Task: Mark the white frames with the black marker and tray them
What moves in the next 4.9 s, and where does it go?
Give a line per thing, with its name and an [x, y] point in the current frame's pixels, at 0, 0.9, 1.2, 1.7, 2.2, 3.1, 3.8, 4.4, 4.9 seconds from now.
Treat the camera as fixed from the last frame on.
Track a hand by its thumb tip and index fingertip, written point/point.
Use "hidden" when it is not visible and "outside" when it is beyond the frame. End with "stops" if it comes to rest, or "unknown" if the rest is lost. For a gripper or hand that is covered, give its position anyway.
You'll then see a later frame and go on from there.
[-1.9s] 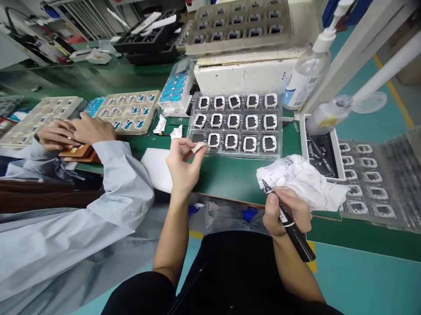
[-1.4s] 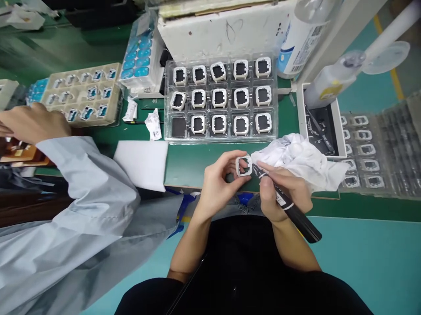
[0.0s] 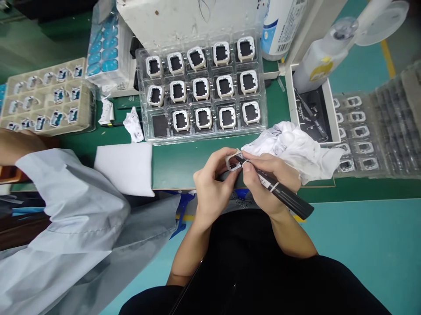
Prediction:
left hand: [239, 165]/[236, 152] [239, 165]/[239, 155] [238, 164]/[239, 156] [239, 165]/[239, 157] [243, 166]/[239, 154] [239, 166]/[239, 154] [240, 165]/[238, 155] [254, 172]/[236, 152] [247, 168]/[236, 153]

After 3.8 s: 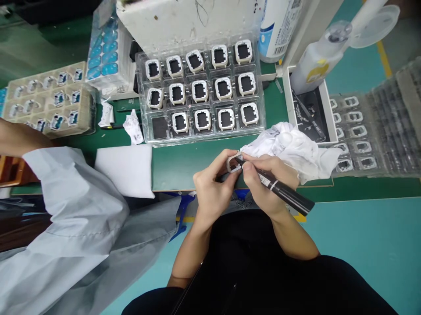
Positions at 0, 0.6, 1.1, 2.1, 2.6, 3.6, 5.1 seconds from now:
black marker: [276, 186] [279, 193] [274, 197] [287, 197] [284, 192] [281, 191] [276, 187]
white square frame: [235, 162] [232, 162] [232, 162] [219, 155] [158, 124] [157, 128] [157, 128]
white square frame: [180, 122] [180, 122] [180, 122] [180, 122] [180, 122] [179, 124] [234, 163]
left hand: [240, 166]/[237, 156] [253, 172]/[235, 152] [246, 169]/[235, 154] [233, 165]/[216, 140] [163, 131]/[151, 110] [189, 126]/[170, 114] [238, 167]/[237, 155]
right hand: [244, 163]/[243, 168] [244, 168]/[244, 167] [241, 171]/[236, 169] [252, 170]/[260, 167] [253, 165]/[258, 165] [252, 166]/[257, 168] [241, 167]/[242, 166]

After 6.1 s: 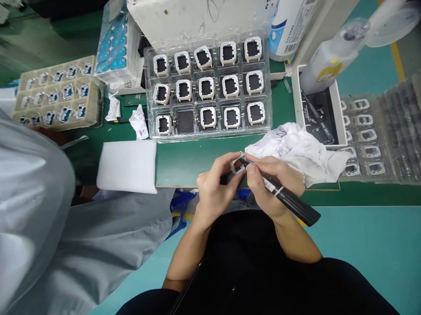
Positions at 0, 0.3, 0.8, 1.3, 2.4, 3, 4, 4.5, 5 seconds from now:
black marker: [280, 192] [279, 192] [281, 191] [283, 189] [282, 188] [282, 186] [285, 198] [282, 199] [280, 203]
left hand: [244, 168]/[240, 155] [243, 168]/[240, 155] [243, 169]/[242, 155] [251, 171]/[240, 153] [244, 168]/[244, 155] [245, 167]/[244, 155] [249, 174]/[241, 152] [244, 171]/[241, 153] [243, 174]/[239, 146]
right hand: [246, 166]/[246, 168] [245, 166]/[246, 168] [247, 166]/[246, 167] [248, 166]/[248, 168] [248, 164]/[248, 167] [249, 162]/[249, 169] [249, 171]/[251, 171] [248, 172]/[245, 176] [246, 176]/[242, 176]

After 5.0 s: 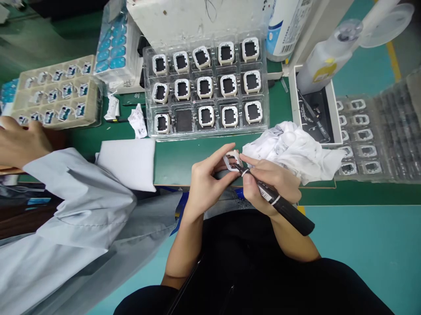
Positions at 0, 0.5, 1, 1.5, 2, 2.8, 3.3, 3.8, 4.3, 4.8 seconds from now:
black marker: [276, 199] [276, 199] [272, 192] [289, 197] [286, 197] [284, 196] [288, 198] [283, 192] stops
white square frame: [233, 161] [233, 161] [231, 160] [216, 148] [180, 118] hidden hidden [182, 121] stops
white square frame: [206, 116] [206, 116] [206, 116] [206, 116] [206, 116] [207, 117] [209, 138] [237, 162] stops
left hand: [240, 172]/[237, 144] [243, 173]/[236, 145] [247, 169]/[231, 151] [230, 155]/[214, 135] [185, 124]/[183, 104] [211, 124]/[214, 109] [226, 149]/[218, 119] [245, 167]/[243, 150] [241, 165]/[243, 150] [241, 165]/[244, 152]
right hand: [242, 174]/[238, 173] [242, 173]/[239, 176] [240, 168]/[237, 172] [257, 170]/[263, 169] [259, 169]/[261, 171] [257, 170]/[258, 172] [259, 171]/[264, 171] [249, 169]/[255, 167] [246, 166]/[251, 164] [246, 167]/[250, 165]

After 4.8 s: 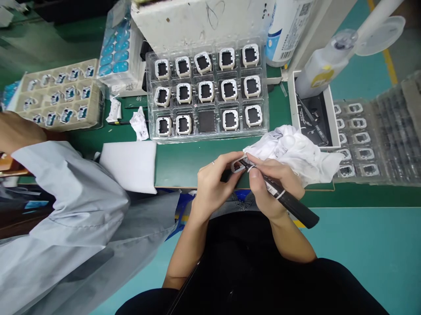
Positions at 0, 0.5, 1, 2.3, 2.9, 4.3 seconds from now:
black marker: [280, 193] [273, 198] [279, 185] [280, 189] stops
left hand: [242, 167]/[244, 155] [242, 167]/[244, 154] [244, 168]/[242, 154] [249, 170]/[242, 153] [248, 169]/[243, 152] [253, 174]/[242, 153]

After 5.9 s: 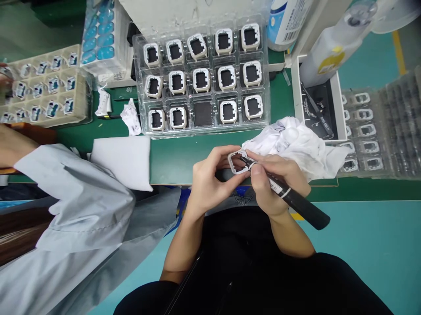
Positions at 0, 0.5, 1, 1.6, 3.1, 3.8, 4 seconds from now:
black marker: [285, 192] [286, 196] [284, 196] [282, 196] [290, 201] [285, 198] [286, 199]
white square frame: [238, 161] [238, 160] [239, 160] [237, 159] [214, 127] hidden hidden
left hand: [255, 174]/[239, 150] [255, 177]/[242, 149] [254, 174]/[242, 150] [248, 170]/[245, 148] [227, 146]/[216, 105] [225, 122]/[231, 104] [225, 121]/[234, 105]
right hand: [247, 165]/[251, 166] [250, 169]/[254, 168] [248, 168]/[251, 168] [247, 168]/[251, 168] [254, 173]/[262, 172] [255, 171]/[258, 173] [256, 171]/[259, 175]

